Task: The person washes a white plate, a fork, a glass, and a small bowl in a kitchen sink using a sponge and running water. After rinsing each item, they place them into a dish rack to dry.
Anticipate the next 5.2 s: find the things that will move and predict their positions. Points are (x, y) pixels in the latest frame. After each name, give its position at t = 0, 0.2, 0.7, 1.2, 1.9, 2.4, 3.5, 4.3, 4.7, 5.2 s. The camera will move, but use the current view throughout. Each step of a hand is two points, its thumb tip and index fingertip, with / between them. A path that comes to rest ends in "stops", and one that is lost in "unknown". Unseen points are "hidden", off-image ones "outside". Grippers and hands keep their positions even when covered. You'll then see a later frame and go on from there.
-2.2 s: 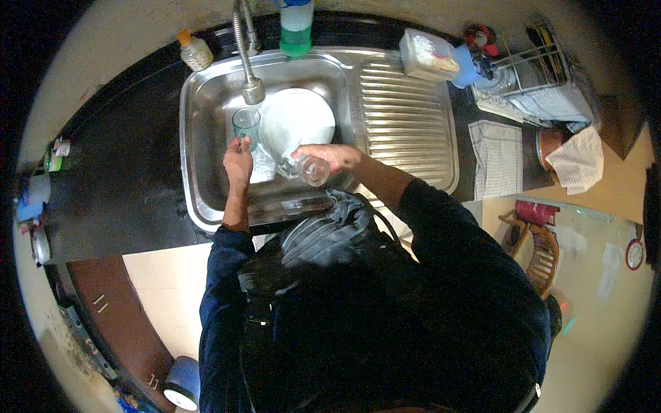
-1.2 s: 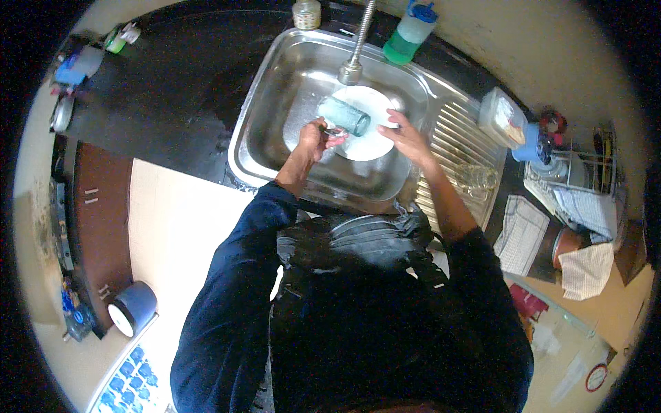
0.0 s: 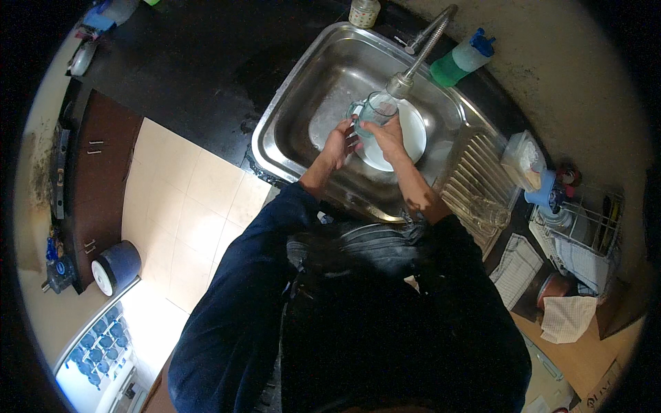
blue-tinted glass mug: (376, 114) (378, 106) (384, 129) (448, 214) (475, 232) stops
white deep plate: (393, 135) (393, 135) (393, 135) (385, 134) (375, 127) (376, 129) (379, 143) (357, 125) (367, 130) (442, 143)
left hand: (350, 120)/(356, 118) (346, 120)/(350, 115) (347, 117)/(356, 119) (369, 138)/(353, 136) (348, 129)/(342, 119) (351, 150)/(352, 142) (372, 106)/(368, 110) (330, 136)/(334, 137) (343, 134)/(347, 133) (350, 135)/(348, 132)
right hand: (363, 125)/(381, 106) (365, 114)/(385, 99) (381, 124)/(380, 121) (448, 235)/(463, 209) (442, 199)/(455, 185) (400, 135)/(399, 134) (403, 143)/(407, 138) (362, 163)/(354, 147) (388, 145)/(387, 143) (449, 185)/(469, 165)

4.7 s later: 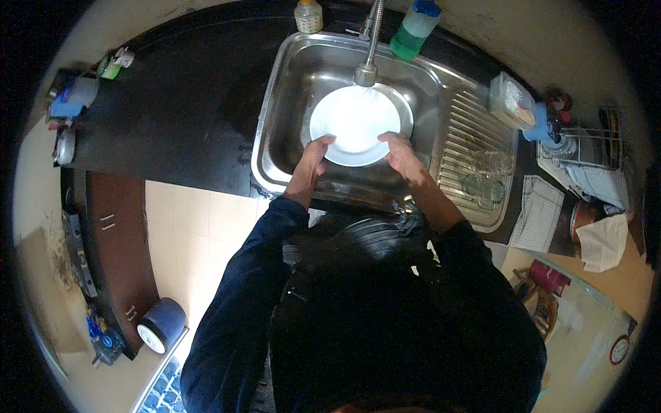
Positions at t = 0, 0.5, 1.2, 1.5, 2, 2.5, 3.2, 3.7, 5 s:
white deep plate: (354, 125) (432, 118) (539, 218) (537, 233) (545, 229) (586, 212) (591, 181) (594, 205) (588, 160)
blue and white checked towel: (597, 186) (597, 186) (608, 193) (602, 177) (601, 173) (613, 227) (609, 220) (617, 221) (618, 215)
left hand: (334, 137)/(338, 134) (342, 135)/(339, 133) (566, 169)/(555, 164) (574, 175)/(567, 174) (584, 178)/(580, 175) (644, 217)/(642, 221) (642, 216)/(639, 217) (645, 218)/(646, 220) unknown
right hand: (378, 133)/(378, 131) (444, 152)/(455, 127) (533, 243)/(532, 238) (529, 251)/(531, 246) (533, 244)/(540, 240) (574, 229)/(589, 231) (580, 197)/(595, 194) (588, 228)/(601, 228) (574, 166)/(586, 159)

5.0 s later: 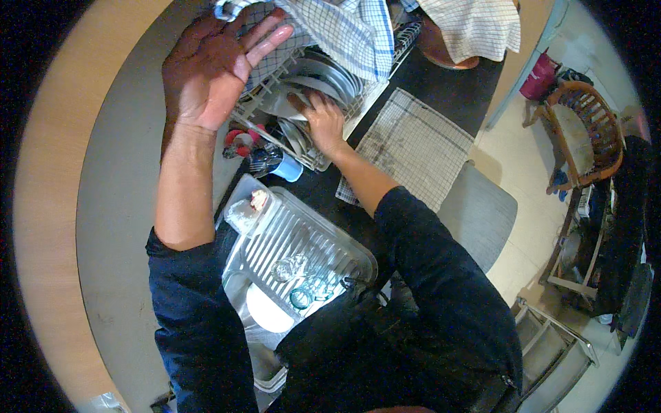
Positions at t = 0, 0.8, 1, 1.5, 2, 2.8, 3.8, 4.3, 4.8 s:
white deep plate: (289, 101) (286, 97) (287, 98) (324, 152) (363, 212) (353, 240) (358, 246) (354, 252) (353, 249)
blue and white checked towel: (341, 33) (338, 47) (340, 54) (332, 73) (315, 110) (301, 49) (296, 83) (245, 112) (245, 112)
left hand: (193, 20)/(241, 0) (203, 76)/(232, 62) (201, 85)/(231, 69) (263, 115)/(277, 114) (333, 208)/(326, 200) (326, 240)/(328, 245) (332, 245)/(331, 251) stops
right hand: (311, 117)/(294, 100) (301, 102)/(299, 93) (305, 101)/(296, 90) (324, 113)/(323, 108) (382, 187)/(384, 182) (352, 19)/(342, 20) (326, 103)/(332, 100) (337, 99)/(344, 98) (322, 102)/(319, 86)

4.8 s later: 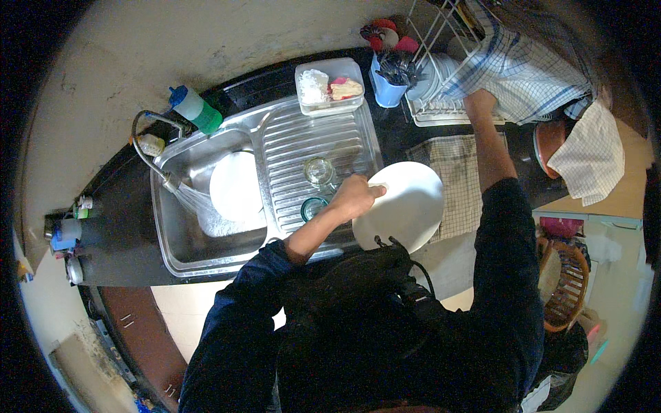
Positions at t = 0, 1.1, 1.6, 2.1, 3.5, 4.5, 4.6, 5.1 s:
white deep plate: (398, 208) (394, 205) (394, 202) (418, 170) (460, 79) hidden hidden hidden
blue and white checked towel: (522, 74) (522, 74) (522, 74) (522, 74) (581, 151) (568, 117) (559, 111) (549, 96)
left hand: (383, 190)/(369, 194) (378, 188)/(366, 192) (377, 185)/(363, 191) (394, 157)/(390, 160) (578, 45)/(578, 59) (541, 53)/(544, 72) (531, 57)/(526, 67) (519, 51)/(520, 65)
right hand: (464, 84)/(473, 73) (441, 59)/(447, 51) (429, 56)/(436, 49) (455, 182)/(447, 174) (468, 112)/(482, 93) (478, 66)/(480, 57) (486, 66)/(485, 55) (486, 68)/(482, 58)

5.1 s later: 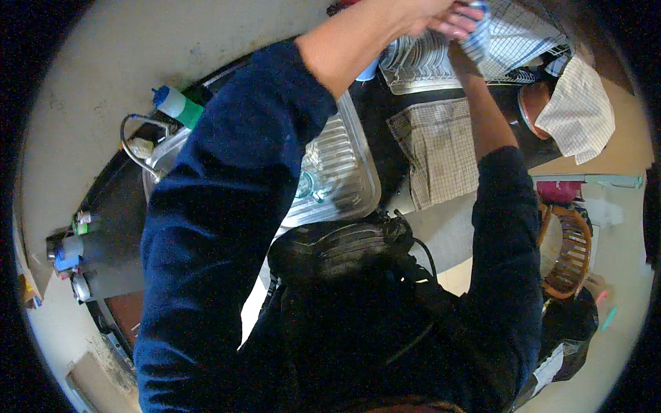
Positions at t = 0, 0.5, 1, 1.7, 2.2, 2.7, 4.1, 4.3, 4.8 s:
large white plate: (225, 175) (225, 175) (225, 175) (238, 168) (209, 196) (208, 191) (205, 190) (197, 200) (217, 179)
blue and white checked towel: (511, 39) (502, 40) (480, 38) stops
left hand: (473, 1)/(478, 14) (465, 25)/(465, 37) (252, 161)/(264, 160) (236, 187)/(244, 189) (194, 211)/(199, 203) (192, 188)/(190, 183) (189, 222)/(192, 217) (185, 232)/(185, 227) (200, 206)/(208, 202)
right hand: (451, 27)/(446, 18) (454, 52)/(457, 48) (370, 179)/(367, 182) (306, 203)/(309, 203) (221, 220)/(209, 213) (201, 182)/(206, 178) (221, 182)/(227, 176) (202, 187)/(208, 180) (208, 164)/(213, 148)

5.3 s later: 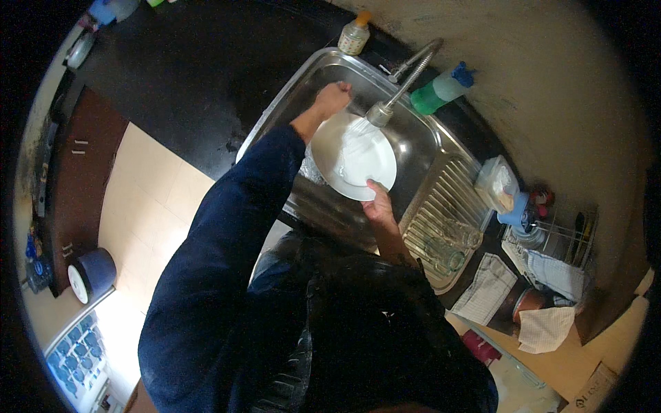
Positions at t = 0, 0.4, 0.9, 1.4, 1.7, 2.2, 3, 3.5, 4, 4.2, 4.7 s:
large white plate: (353, 157) (379, 178) (437, 186) (414, 196) (440, 259) (430, 350) (404, 366) (440, 351) (498, 337) (512, 331) (497, 322)
blue and white checked towel: (556, 275) (556, 275) (556, 275) (556, 275) (556, 275) (556, 275) (553, 231) (562, 268) (577, 277) (574, 278) (559, 276)
left hand: (351, 96)/(349, 92) (386, 69)/(387, 67) (382, 66)/(381, 69) (364, 73)/(363, 61) (330, 141)/(328, 118) (489, 310)/(492, 302) (525, 240)/(518, 236) (554, 276)/(552, 279) (601, 318)/(597, 320) (601, 315)/(598, 319) (537, 280)/(534, 280)
right hand: (370, 181)/(368, 175) (399, 196)/(402, 200) (446, 230)/(455, 222) (423, 231)/(417, 233) (438, 294)/(433, 288) (416, 368)/(412, 365) (390, 379)/(385, 376) (427, 366)/(421, 365) (485, 353)/(484, 351) (499, 347)/(500, 346) (487, 337)/(483, 334)

